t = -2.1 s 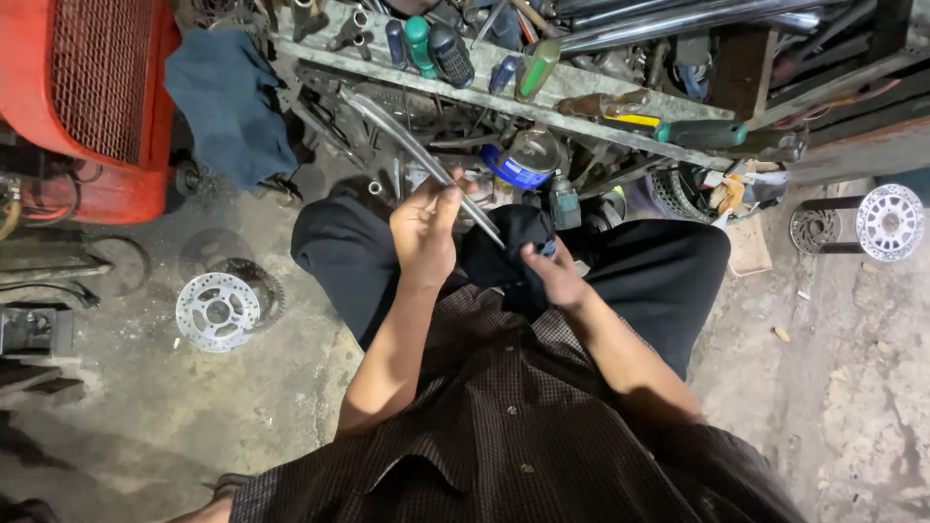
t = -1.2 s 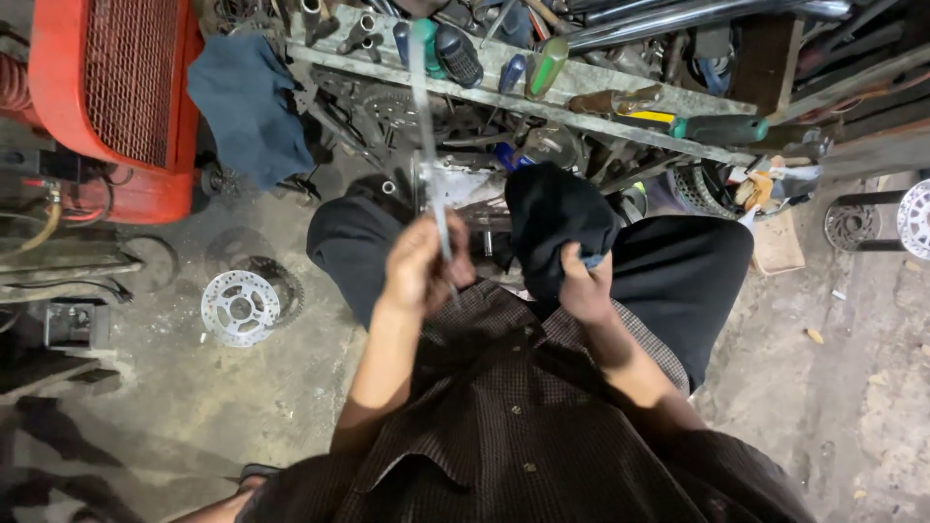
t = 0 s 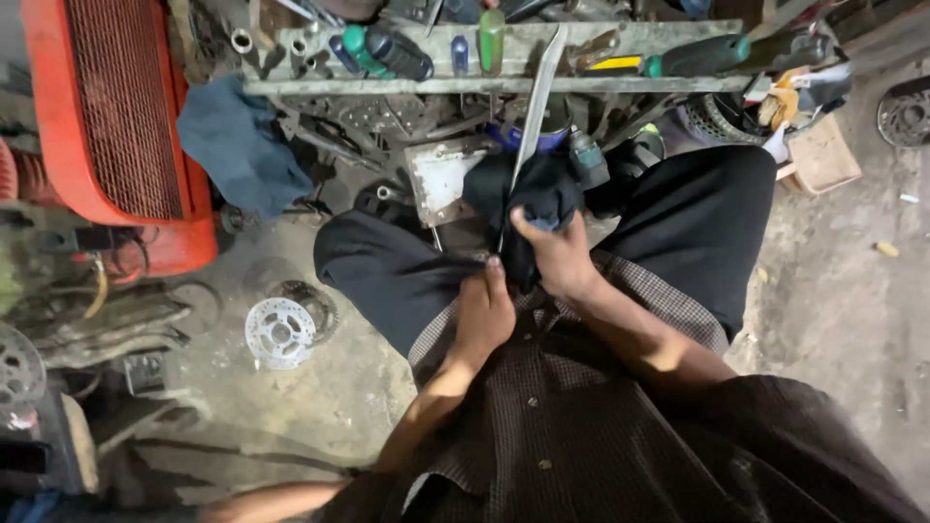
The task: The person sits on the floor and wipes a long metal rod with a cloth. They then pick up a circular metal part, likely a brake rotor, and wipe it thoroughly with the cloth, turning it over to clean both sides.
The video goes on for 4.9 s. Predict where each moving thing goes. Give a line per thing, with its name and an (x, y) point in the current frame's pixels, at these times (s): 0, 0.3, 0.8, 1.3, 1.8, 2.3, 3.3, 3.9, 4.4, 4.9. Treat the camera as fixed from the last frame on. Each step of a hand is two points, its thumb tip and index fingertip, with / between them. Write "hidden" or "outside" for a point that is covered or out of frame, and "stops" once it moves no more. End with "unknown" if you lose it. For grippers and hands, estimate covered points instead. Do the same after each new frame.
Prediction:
long flat metal rod: (525, 153) (562, 186) (586, 238) (606, 218) (596, 224) (589, 238) (573, 209) (600, 225) (581, 195) (564, 222)
black and blue cloth: (530, 196) (597, 158) (665, 154) (717, 146) (668, 186) (644, 206) (632, 186) (670, 186) (614, 216) (625, 183)
left hand: (497, 262)/(506, 291) (513, 277)/(519, 312) (502, 293)/(500, 335) (521, 254)/(502, 279) (532, 242)/(521, 235) (532, 249)/(512, 249) (518, 232)/(506, 259) (536, 247)/(525, 261) (523, 229)/(520, 257) (523, 237)/(519, 266)
right hand: (521, 209)/(529, 205) (581, 163)/(583, 161) (689, 153)/(626, 154) (751, 137)/(706, 119) (680, 163)/(690, 152) (624, 204)/(651, 187) (646, 173)/(645, 167) (665, 171)/(672, 175) (649, 192)/(618, 188) (643, 160)/(642, 150)

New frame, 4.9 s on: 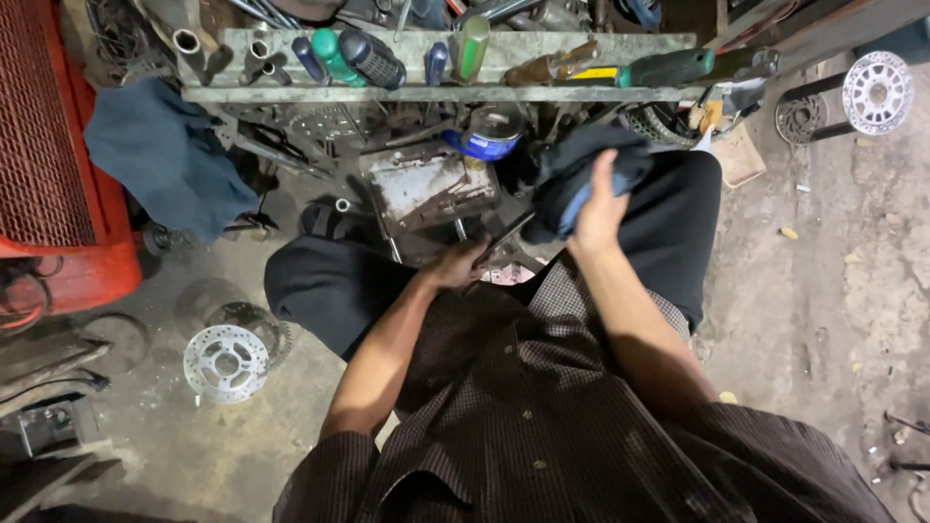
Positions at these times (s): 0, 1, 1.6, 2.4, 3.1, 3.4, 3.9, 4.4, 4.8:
long flat metal rod: (523, 219) (534, 179) (542, 203) (495, 171) (507, 206) (504, 203) (517, 185) (508, 206) (512, 191)
black and blue cloth: (584, 177) (616, 187) (594, 177) (582, 178) (550, 153) (558, 150) (577, 149) (545, 163) (513, 185)
left hand: (485, 237)/(483, 267) (466, 215)/(465, 247) (484, 229)/(475, 262) (463, 209)/(468, 242) (487, 221)/(485, 247) (484, 218)/(481, 251) (480, 219)/(476, 249) (482, 222)/(479, 254) (486, 229)/(495, 250)
right hand: (600, 155)/(596, 146) (656, 163)/(619, 155) (585, 175)/(602, 166) (619, 155)/(592, 166) (542, 171)/(550, 156) (546, 166)/(560, 153) (574, 155)/(590, 134) (544, 163)/(551, 120) (532, 170)/(534, 163)

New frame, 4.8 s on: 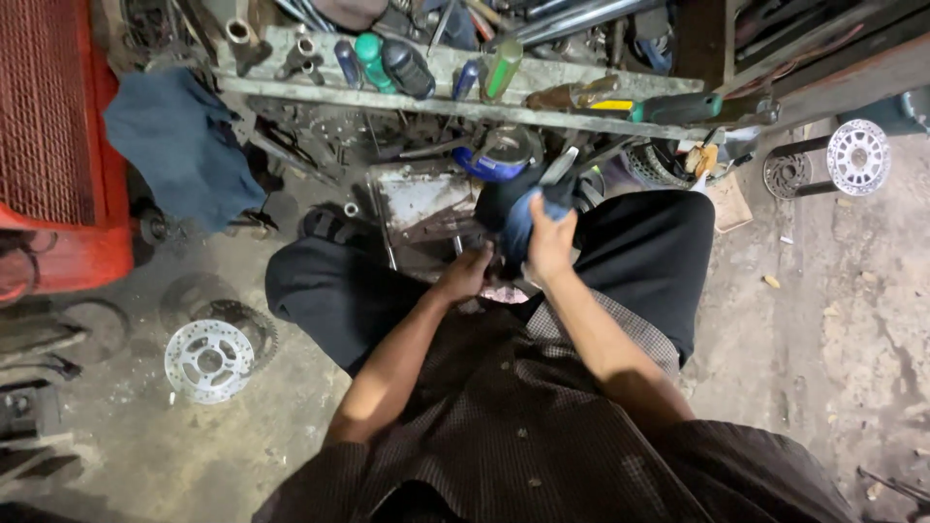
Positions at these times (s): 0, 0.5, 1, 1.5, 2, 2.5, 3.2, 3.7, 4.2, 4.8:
long flat metal rod: (519, 215) (518, 248) (526, 249) (550, 233) (552, 231) (563, 238) (537, 240) stops
black and blue cloth: (523, 208) (550, 207) (575, 205) (598, 211) (611, 207) (625, 204) (581, 203) (582, 193) (580, 201) (567, 199)
left hand: (491, 248)/(497, 270) (496, 254)/(491, 291) (496, 254)/(491, 296) (501, 258)/(497, 264) (499, 253)/(487, 273) (503, 260)/(498, 285) (501, 256)/(501, 292) (502, 255)/(502, 292) (504, 258)/(506, 292) (504, 255)/(513, 286)
right hand: (543, 195)/(545, 189) (569, 194)/(572, 187) (599, 185)/(586, 178) (642, 184)/(617, 171) (636, 177)/(635, 172) (631, 185)/(637, 183) (593, 198)/(587, 190) (595, 181)/(597, 174) (603, 188)/(590, 181) (577, 177)/(585, 161)

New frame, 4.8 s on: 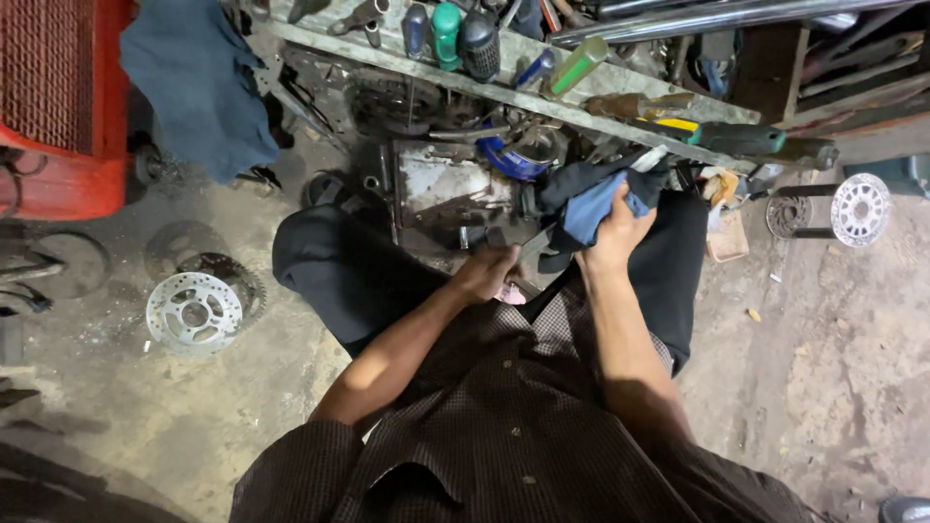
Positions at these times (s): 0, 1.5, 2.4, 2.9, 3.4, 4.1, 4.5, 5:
long flat metal rod: (549, 235) (520, 231) (530, 234) (565, 232) (579, 225) (574, 239) (573, 256) (552, 214)
black and blue cloth: (596, 200) (579, 231) (555, 218) (611, 210) (628, 208) (638, 219) (646, 253) (620, 217)
left hand: (516, 246)/(519, 279) (489, 280)/(493, 267) (497, 314)/(499, 265) (535, 268)/(533, 234) (521, 266)/(515, 243) (518, 260)/(511, 251) (511, 268)/(504, 258) (502, 254)/(503, 270)
right hand: (611, 180)/(621, 165) (577, 233)/(588, 210) (549, 233)/(549, 221) (609, 205)/(624, 200) (655, 206)/(640, 188) (639, 219)/(649, 193) (638, 245)/(644, 223) (662, 207)/(630, 183)

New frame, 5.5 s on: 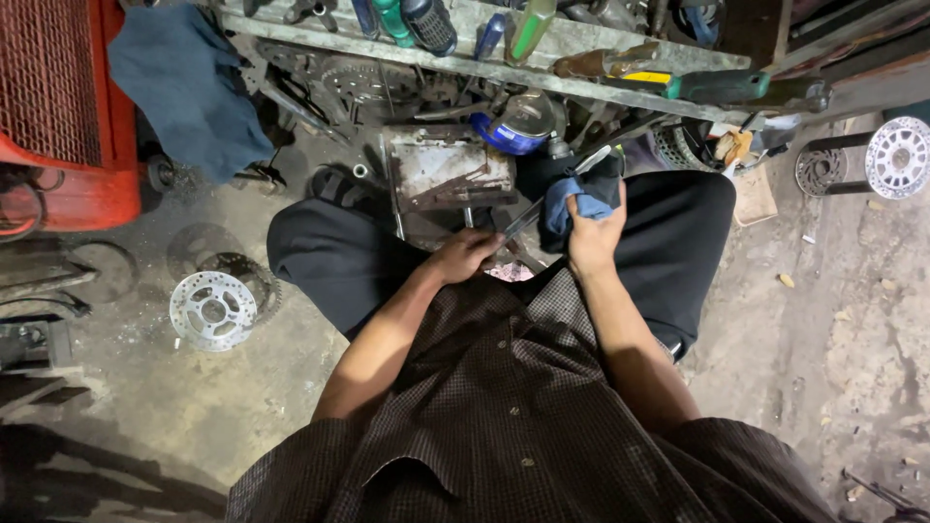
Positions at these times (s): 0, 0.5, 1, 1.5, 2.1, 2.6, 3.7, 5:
long flat metal rod: (538, 206) (541, 213) (554, 219) (544, 195) (540, 199) (559, 213) stops
black and blue cloth: (577, 196) (589, 191) (609, 183) (602, 198) (540, 205) (616, 180) (625, 182) (631, 188)
right hand: (568, 194)/(595, 171) (596, 191)/(621, 172) (616, 183)/(629, 168) (639, 191)/(602, 169) (550, 204)/(538, 198) (629, 174)/(621, 172) (639, 174)/(624, 161) (646, 185)/(625, 166)

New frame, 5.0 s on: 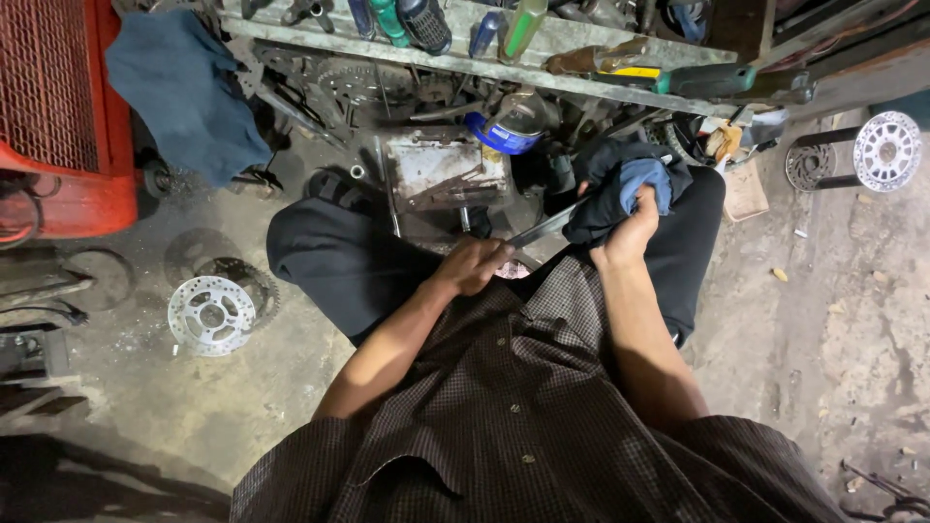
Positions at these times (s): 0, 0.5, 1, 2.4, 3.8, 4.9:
long flat metal rod: (559, 218) (559, 215) (571, 217) (525, 221) (501, 262) (469, 269)
black and blue cloth: (625, 186) (625, 183) (647, 187) (575, 178) (549, 198) (494, 255)
left hand: (507, 246)/(501, 267) (505, 246)/(489, 268) (511, 249)/(492, 271) (489, 266)/(471, 285) (463, 302)/(461, 337) (451, 288)/(414, 315)
right hand: (640, 183)/(619, 164) (637, 178)/(621, 168) (664, 174)/(636, 158) (589, 163)/(573, 163) (573, 167)/(539, 176) (501, 268)/(483, 231)

